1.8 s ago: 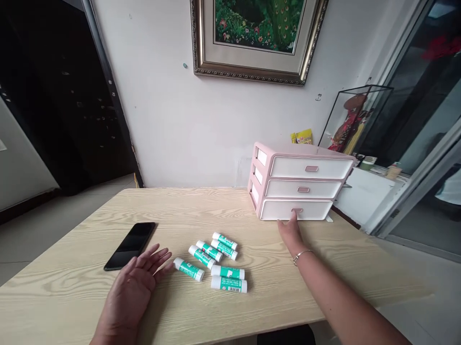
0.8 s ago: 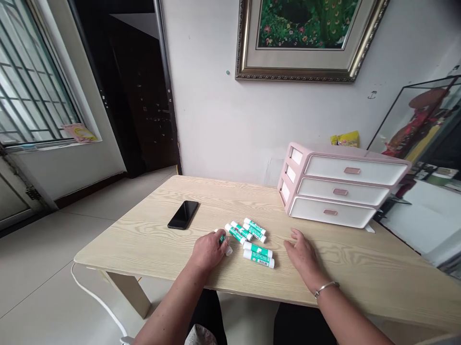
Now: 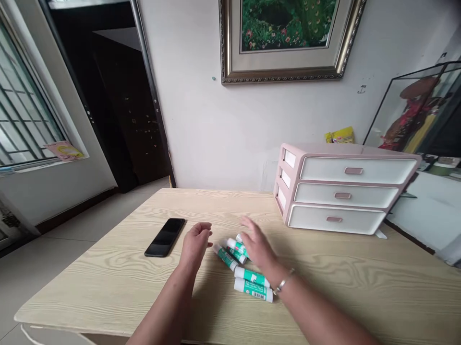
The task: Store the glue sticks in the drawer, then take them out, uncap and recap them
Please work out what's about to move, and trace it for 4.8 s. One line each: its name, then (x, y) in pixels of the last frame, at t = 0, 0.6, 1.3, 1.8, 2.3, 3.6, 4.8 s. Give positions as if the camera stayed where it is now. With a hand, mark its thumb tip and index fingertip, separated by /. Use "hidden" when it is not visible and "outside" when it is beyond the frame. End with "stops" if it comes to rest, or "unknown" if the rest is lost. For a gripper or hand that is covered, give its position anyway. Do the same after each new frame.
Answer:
green and white glue stick: (252, 277) (252, 277) (252, 277) (252, 277) (252, 277) (252, 277) (243, 244)
green and white glue stick: (238, 247) (232, 241) (244, 255) stops
green and white glue stick: (254, 290) (254, 290) outside outside (260, 267) (266, 256) (266, 256)
left hand: (212, 235)/(216, 230) (224, 264)/(228, 253) (211, 279)/(215, 268) (215, 281)/(219, 270) (241, 276)/(232, 248) (229, 253)/(223, 255) (249, 252)/(251, 242)
right hand: (242, 236)/(236, 227) (235, 244)/(227, 238) outside outside (259, 266)/(260, 266) (252, 239)/(253, 235) (248, 242)/(246, 238)

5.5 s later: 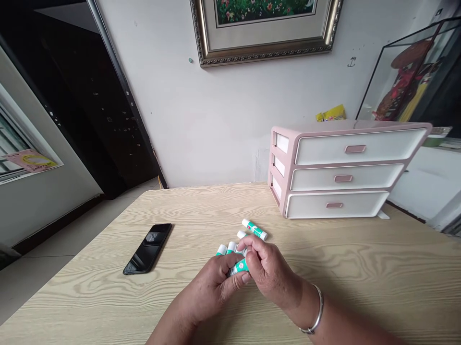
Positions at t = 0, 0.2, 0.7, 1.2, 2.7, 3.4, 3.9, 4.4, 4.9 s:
green and white glue stick: (240, 267) (235, 272) (182, 246) (172, 250) (159, 256) stops
green and white glue stick: (254, 229) (254, 229) (254, 229) (265, 222) (203, 244) (213, 251) (237, 264) (231, 288) (195, 259)
white glue stick cap: hidden hidden hidden hidden (203, 229) (220, 239) hidden hidden hidden
left hand: (252, 276)/(253, 279) (235, 270)/(237, 287) (187, 245)/(183, 252) (173, 250)/(167, 249) (213, 233)/(215, 232) (226, 250)/(227, 240) (248, 270)/(249, 264) (258, 290)/(258, 298) (200, 257)/(198, 259)
right hand: (246, 251)/(237, 253) (265, 241)/(255, 241) (272, 216)/(272, 219) (271, 223)/(270, 225) (258, 223)/(260, 226) (258, 224)/(261, 222) (241, 246)/(234, 247) (241, 265)/(233, 271) (275, 213)/(271, 213)

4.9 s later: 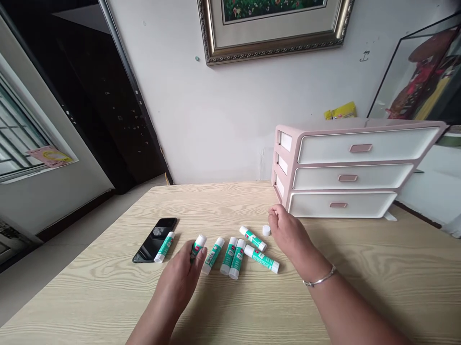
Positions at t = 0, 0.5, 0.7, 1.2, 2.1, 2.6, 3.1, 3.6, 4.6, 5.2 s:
green and white glue stick: (197, 249) (177, 243) (178, 244) (174, 243) (183, 248) (183, 248) (183, 248) (183, 248) (175, 242) (181, 248)
green and white glue stick: (212, 256) (212, 256) (212, 256) (212, 256) (231, 239) (244, 250) (239, 267) (202, 250) (181, 246) (189, 249)
left hand: (202, 250)/(200, 252) (177, 245)/(172, 249) (179, 243)/(172, 247) (179, 241)/(173, 236) (231, 245)/(230, 238) (254, 259)/(254, 253) (246, 267)/(245, 281) (201, 247)/(198, 249) (182, 245)/(173, 244) (220, 250)/(218, 250)
right hand: (276, 211)/(272, 211) (280, 216)/(278, 218) (278, 223)/(277, 221) (271, 232)/(267, 222) (253, 224)/(247, 230) (248, 235)/(241, 236) (251, 243)/(244, 250) (266, 222)/(259, 223) (276, 211)/(271, 214) (284, 232)/(276, 221)

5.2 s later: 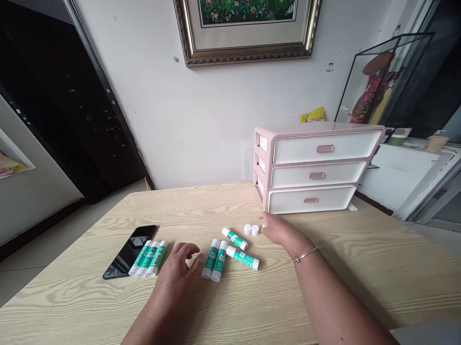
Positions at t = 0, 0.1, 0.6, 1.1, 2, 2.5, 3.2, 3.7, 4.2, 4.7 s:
green and white glue stick: (210, 259) (210, 259) (210, 253) (207, 247) (207, 272) (170, 254) (167, 253) (166, 253) (153, 258) (153, 258)
green and white glue stick: (219, 261) (219, 261) (219, 261) (219, 261) (219, 261) (219, 261) (219, 261) (219, 261) (219, 261) (210, 251)
white glue stick cap: hidden hidden hidden (214, 240) (259, 222) hidden hidden hidden (254, 224) (254, 224)
left hand: (203, 254)/(200, 254) (205, 254)/(204, 255) (212, 252)/(210, 256) (208, 251)/(206, 252) (214, 263)/(217, 278) (174, 252)/(170, 254) (173, 251)/(169, 254) (171, 253)/(169, 255) (196, 253)/(193, 255) (211, 253)/(209, 255)
right hand: (266, 229)/(259, 219) (266, 232)/(257, 222) (256, 224)/(253, 216) (234, 229)/(233, 233) (257, 213)/(250, 216) (260, 206)/(255, 209) (262, 216)/(258, 210) (254, 221)/(249, 220) (231, 238)/(232, 244) (229, 233)/(230, 240)

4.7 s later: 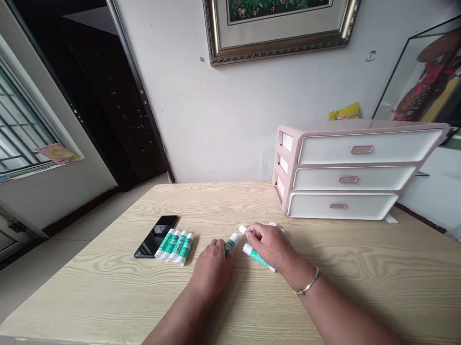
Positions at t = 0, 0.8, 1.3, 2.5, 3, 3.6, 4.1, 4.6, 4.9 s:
green and white glue stick: (230, 245) (240, 261) (238, 270) (205, 243) (194, 241) (192, 246) stops
green and white glue stick: (259, 258) (259, 258) (259, 258) (259, 258) (259, 258) (250, 255) (235, 253) (235, 266) (234, 287)
white glue stick cap: (235, 238) hidden hidden (280, 224) stops
left hand: (227, 248)/(226, 250) (251, 269)/(253, 266) (247, 274)/(237, 291) (206, 246)/(203, 247) (195, 244)/(193, 246) (220, 250)/(220, 254) (241, 258)/(245, 254) (247, 268)/(246, 280) (239, 275)/(244, 294)
right hand: (246, 230)/(247, 238) (243, 246)/(235, 249) (240, 259)/(233, 266) (279, 223)/(277, 218) (265, 220)/(264, 225) (249, 253)/(253, 254) (240, 244)/(242, 247) (241, 248)/(235, 255) (242, 253)/(238, 263)

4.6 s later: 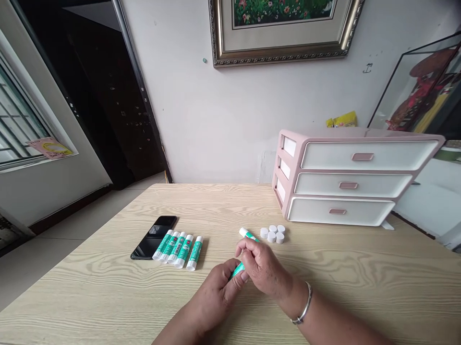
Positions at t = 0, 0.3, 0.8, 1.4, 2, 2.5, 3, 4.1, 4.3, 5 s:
green and white glue stick: (238, 270) (238, 291) (215, 254) (201, 248) (203, 248) (203, 254) stops
green and white glue stick: (250, 237) (250, 237) (250, 237) (250, 237) (250, 237) (246, 237) (235, 247) (233, 256) (232, 252) (224, 254)
white glue stick cap: hidden hidden hidden hidden hidden (239, 230) (234, 238) (299, 217) (296, 234) (285, 234)
left hand: (251, 273)/(249, 285) (243, 280)/(247, 299) (216, 253)/(213, 258) (202, 249)/(197, 242) (211, 249)/(209, 249) (230, 258)/(227, 274) (240, 249)/(239, 247) (231, 260)/(231, 247) (225, 260)/(227, 244) (224, 257)/(222, 244)
right hand: (243, 252)/(237, 259) (245, 257)/(241, 267) (279, 215)/(273, 217) (289, 234)/(285, 226) (266, 228)/(266, 230) (247, 241)/(243, 232) (241, 242)/(235, 238) (293, 221)/(293, 220) (296, 238)/(290, 231) (281, 234)/(282, 226)

